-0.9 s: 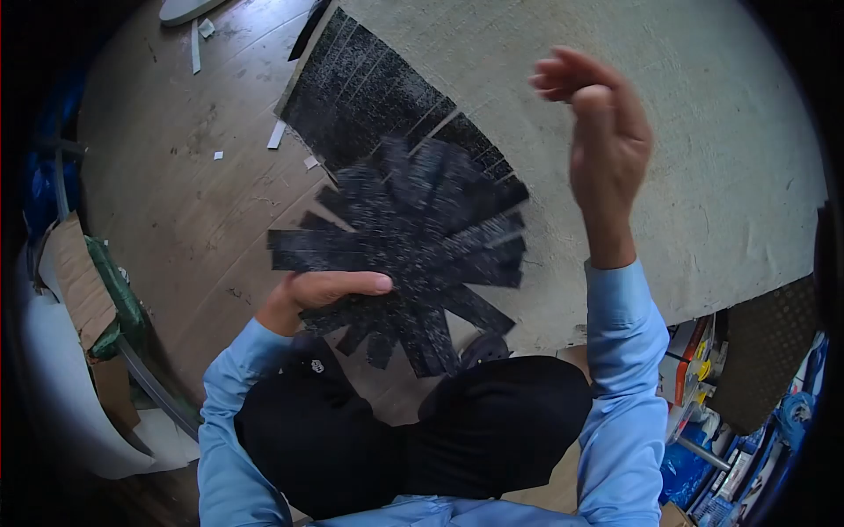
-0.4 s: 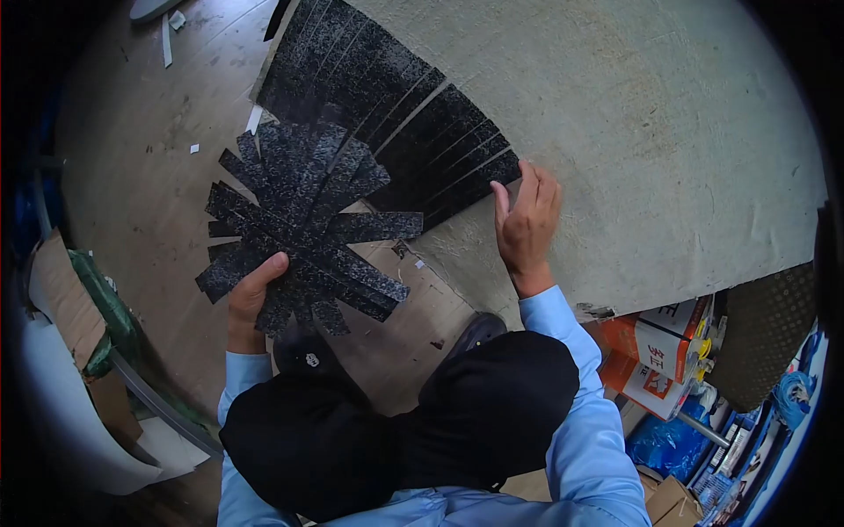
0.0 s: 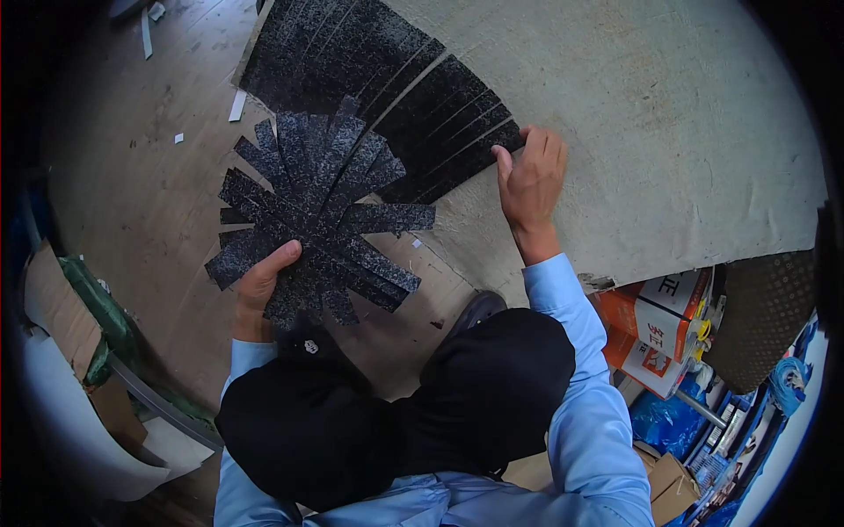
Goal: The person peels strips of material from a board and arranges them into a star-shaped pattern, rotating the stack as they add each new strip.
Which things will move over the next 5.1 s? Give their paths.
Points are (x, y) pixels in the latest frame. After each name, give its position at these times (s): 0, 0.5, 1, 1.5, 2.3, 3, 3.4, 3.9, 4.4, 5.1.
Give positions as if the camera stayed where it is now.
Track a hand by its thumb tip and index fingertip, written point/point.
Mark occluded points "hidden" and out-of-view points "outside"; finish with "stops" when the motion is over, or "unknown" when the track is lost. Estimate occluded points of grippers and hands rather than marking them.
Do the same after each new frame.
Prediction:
star-shaped stack of black speckled strips: (314, 217) (321, 223) (331, 227) (329, 129) (333, 138) (396, 86) (327, 155) (341, 145) (335, 169) (194, 188)
black speckled strip: (470, 167) (470, 167) (470, 167) (470, 167) (466, 166) (461, 335) (472, 319) (326, 196) (350, 170) (198, 184)
left hand: (292, 242)/(305, 235) (295, 247)/(312, 242) (314, 251)/(332, 248) (299, 157)/(318, 151) (292, 167)/(311, 156) (385, 91)/(398, 102) (325, 161)/(344, 172) (318, 165)/(356, 158) (238, 192)/(311, 185) (175, 250)/(194, 204)
right hand: (499, 150)/(520, 137) (498, 152)/(523, 134) (502, 152)/(522, 131) (495, 149)/(500, 141) (508, 148)/(519, 130) (524, 306)/(514, 297) (533, 114)/(527, 113) (474, 77)/(461, 77) (484, 88)/(488, 90) (491, 121)/(507, 95)

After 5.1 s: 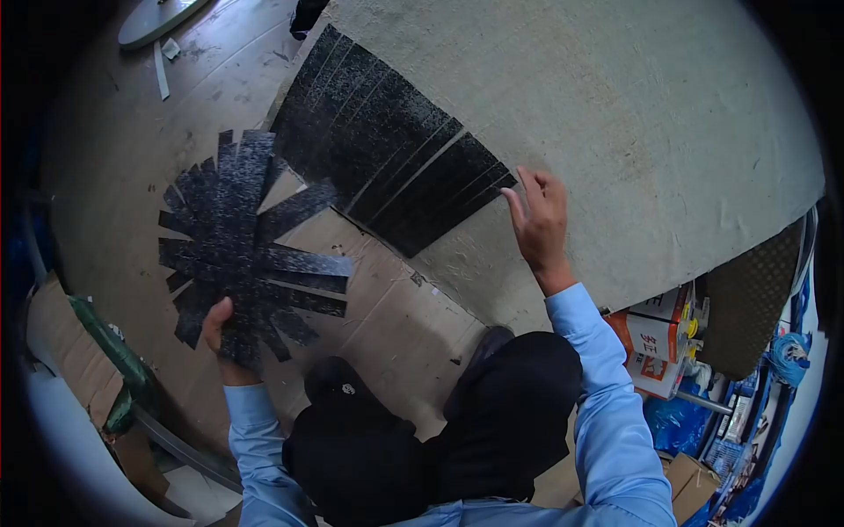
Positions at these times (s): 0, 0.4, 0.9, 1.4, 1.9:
star-shaped stack of black speckled strips: (241, 248) (228, 244) (184, 232) (215, 294) (307, 278)
left hand: (227, 306)/(239, 263) (205, 295)/(216, 262) (145, 281)/(162, 262) (168, 307)/(183, 289) (280, 325)/(293, 304)
right hand: (505, 192)/(517, 169) (483, 194)/(506, 170) (499, 180)/(492, 156) (462, 187)/(455, 180) (442, 227)/(374, 252)

